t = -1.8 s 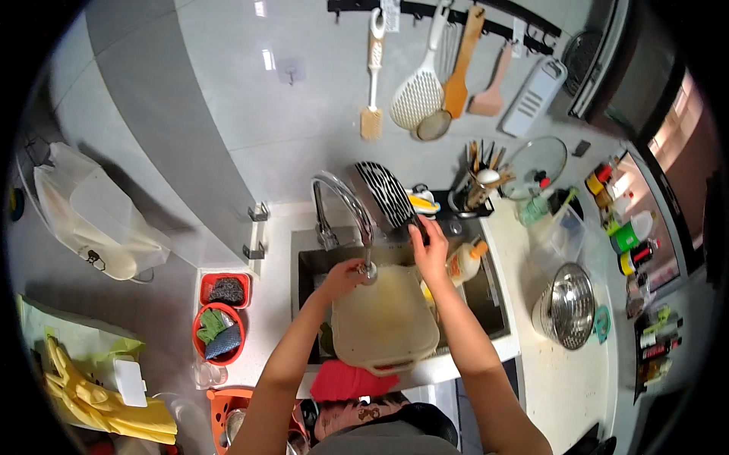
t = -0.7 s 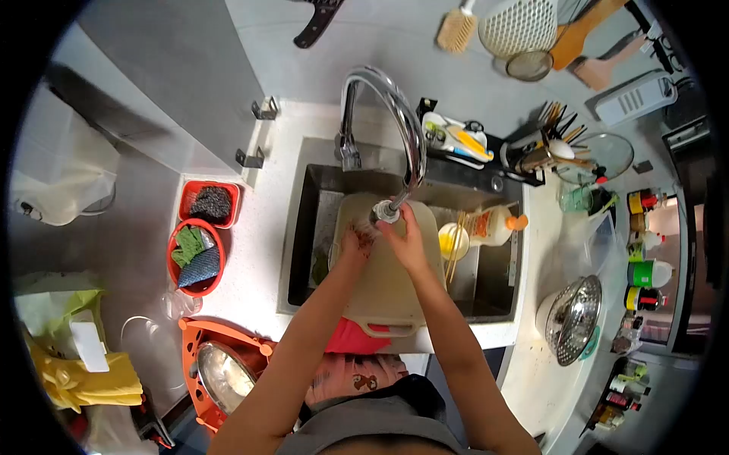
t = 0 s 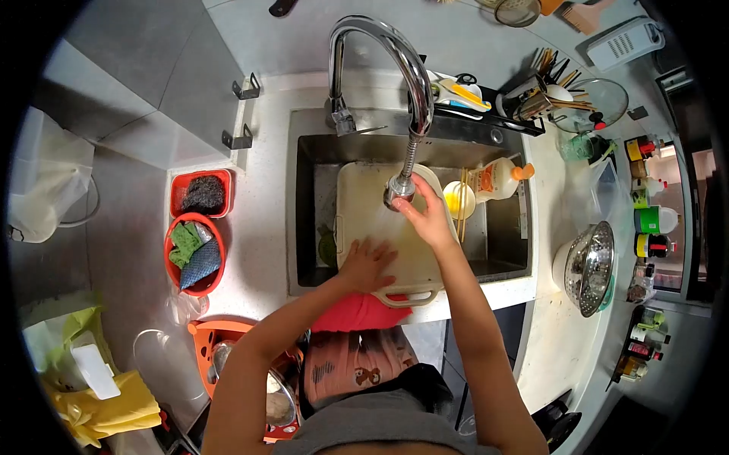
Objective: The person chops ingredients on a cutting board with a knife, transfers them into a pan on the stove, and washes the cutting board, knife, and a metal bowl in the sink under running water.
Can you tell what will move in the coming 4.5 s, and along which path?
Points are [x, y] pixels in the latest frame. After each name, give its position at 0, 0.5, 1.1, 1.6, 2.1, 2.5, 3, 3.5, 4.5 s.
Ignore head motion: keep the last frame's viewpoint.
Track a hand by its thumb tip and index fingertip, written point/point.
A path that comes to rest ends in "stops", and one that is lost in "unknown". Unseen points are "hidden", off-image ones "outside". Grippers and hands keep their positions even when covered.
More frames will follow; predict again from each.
beige cutting board with steel back: [387, 233] [396, 237] [409, 242] [407, 239] [409, 234] [407, 234] [402, 230] [407, 234] [400, 235]
chrome faucet with flexible spray head: [420, 108] [430, 114] [488, 159] [492, 149] [472, 119] [466, 110] [427, 92] [461, 97] [426, 95]
left hand: [392, 274]/[393, 249] [374, 229]/[369, 199] [421, 210]/[412, 191] [428, 198]/[416, 175] [398, 188]/[392, 162] [406, 191]/[396, 167] [366, 135]/[369, 124] [418, 193]/[418, 173] [372, 114]/[367, 110]
right hand: [395, 204]/[408, 175] [395, 201]/[406, 172] [456, 276]/[467, 264] [424, 262]/[441, 246] [421, 245]/[430, 229] [434, 244]/[457, 236] [448, 233]/[444, 236] [447, 213]/[435, 207] [443, 242]/[440, 235]

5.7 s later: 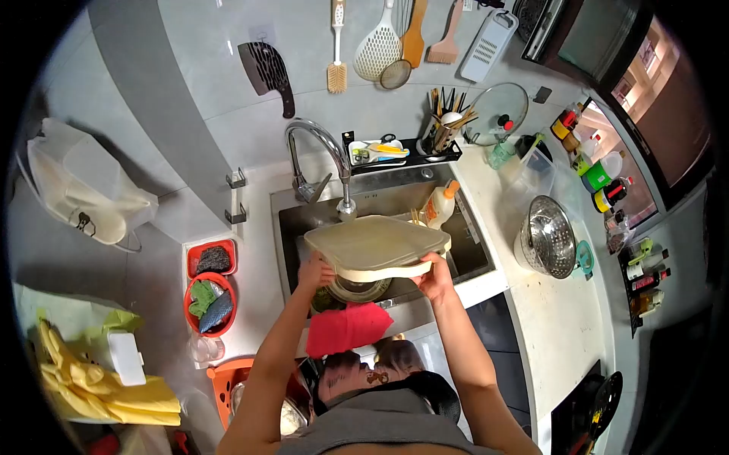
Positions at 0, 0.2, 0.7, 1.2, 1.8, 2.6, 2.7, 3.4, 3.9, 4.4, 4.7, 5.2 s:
beige cutting board with steel back: [376, 245] [390, 254] [407, 293] [288, 307] [217, 248] [204, 234] [203, 223] [191, 158] [191, 162] [194, 169] stops
left hand: [324, 254]/[320, 257] [337, 273]/[336, 260] [355, 312]/[358, 299] [276, 346]/[267, 338] [244, 304]/[243, 310] [253, 318]/[247, 323] [245, 309]/[241, 314] [213, 222]/[212, 228] [217, 228]/[206, 230] [263, 273]/[243, 270] [329, 289]/[320, 280] [335, 283]/[331, 275]
right hand: [422, 256]/[414, 250] [432, 255]/[423, 251] [461, 239]/[447, 245] [317, 249]/[313, 257] [260, 320]/[261, 322] [260, 303]/[255, 313] [253, 296]/[249, 307] [226, 226]/[226, 237] [272, 256]/[271, 258] [312, 270]/[308, 271] [373, 284]/[370, 282] [400, 266]/[399, 264]

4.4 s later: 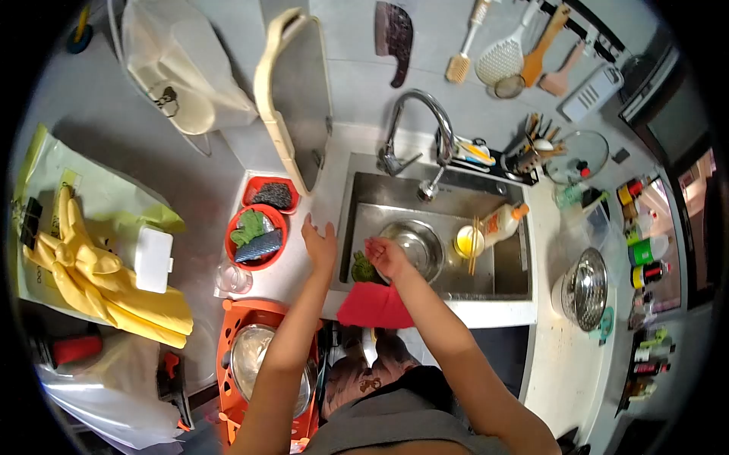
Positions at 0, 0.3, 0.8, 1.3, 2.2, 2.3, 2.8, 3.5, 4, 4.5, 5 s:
empty stainless steel bowl: [410, 250] [410, 250] [410, 250] [413, 249] [430, 234] [425, 234] [426, 226] [411, 229] [423, 226] [418, 236] [404, 233]
left hand: [328, 223]/[308, 214] [384, 262]/[378, 250] [386, 259]/[385, 250] [383, 241]/[385, 233] [408, 209]/[412, 195] [415, 250]/[414, 235] [448, 254]/[454, 245] [389, 228]/[380, 203] [396, 242]/[385, 222] [388, 252]/[377, 237] [375, 235]/[367, 221]
right hand: [374, 238]/[370, 238] [426, 272]/[423, 269] [450, 266]/[449, 263] [432, 260]/[431, 264] [449, 257]/[451, 256] [445, 258]/[447, 259] [448, 250]/[446, 250] [436, 248]/[435, 247] [450, 245]/[455, 239] [447, 252]/[456, 241] [434, 251]/[436, 247]

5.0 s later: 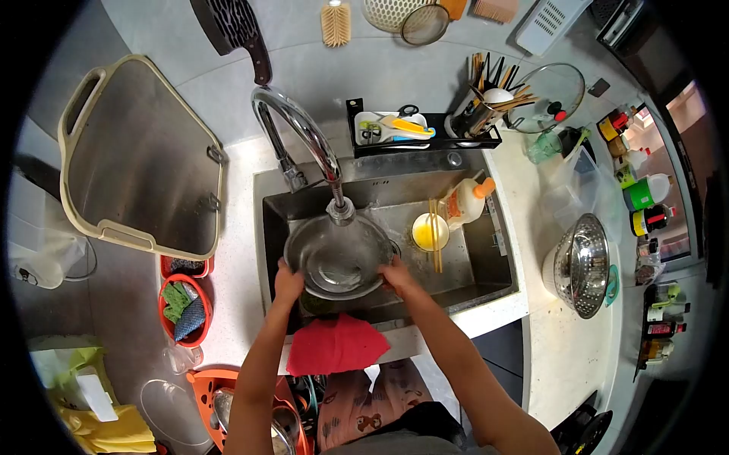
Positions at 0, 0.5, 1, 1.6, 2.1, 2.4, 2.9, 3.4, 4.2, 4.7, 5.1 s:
empty stainless steel bowl: [338, 255] [352, 251] [370, 257] [375, 252] [365, 250] [367, 248] [391, 262] [395, 263] [369, 334] [257, 412] [261, 388]
chrome faucet with flexible spray head: [318, 141] [318, 141] [318, 140] [316, 141] [314, 142] [313, 142] [316, 140] [317, 140] [296, 139] stops
left hand: [302, 272]/[290, 255] [315, 266]/[304, 242] [348, 224]/[333, 195] [348, 224]/[346, 207] [353, 228]/[349, 211] [351, 225]/[346, 208] [313, 198]/[310, 186] [300, 176]/[296, 167] [316, 375]/[314, 360] [265, 437]/[251, 425] [259, 441]/[242, 435]
right hand: [379, 268]/[383, 258] [369, 271]/[379, 252] [377, 269]/[374, 262] [378, 256]/[381, 249] [375, 292]/[364, 284] [375, 290]/[364, 279] [416, 260]/[414, 258] [446, 278]/[441, 281] [390, 369]/[391, 362] [301, 438]/[291, 437] [293, 415]/[286, 413]

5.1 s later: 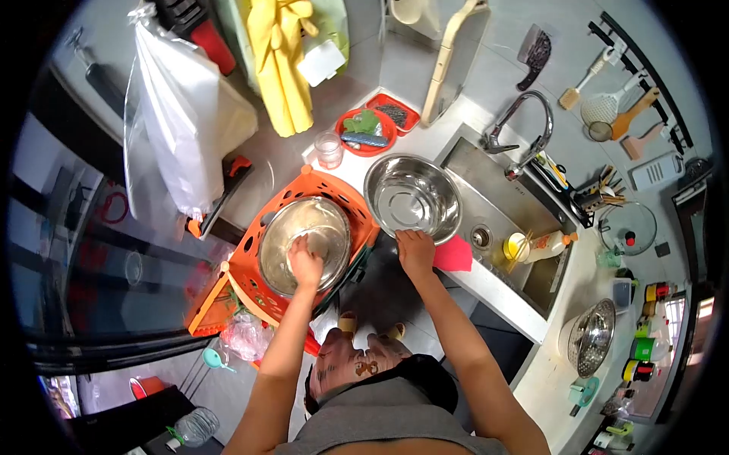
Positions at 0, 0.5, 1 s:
left hand: [312, 253]/[305, 236] [284, 286]/[264, 285] [278, 282]/[277, 287]

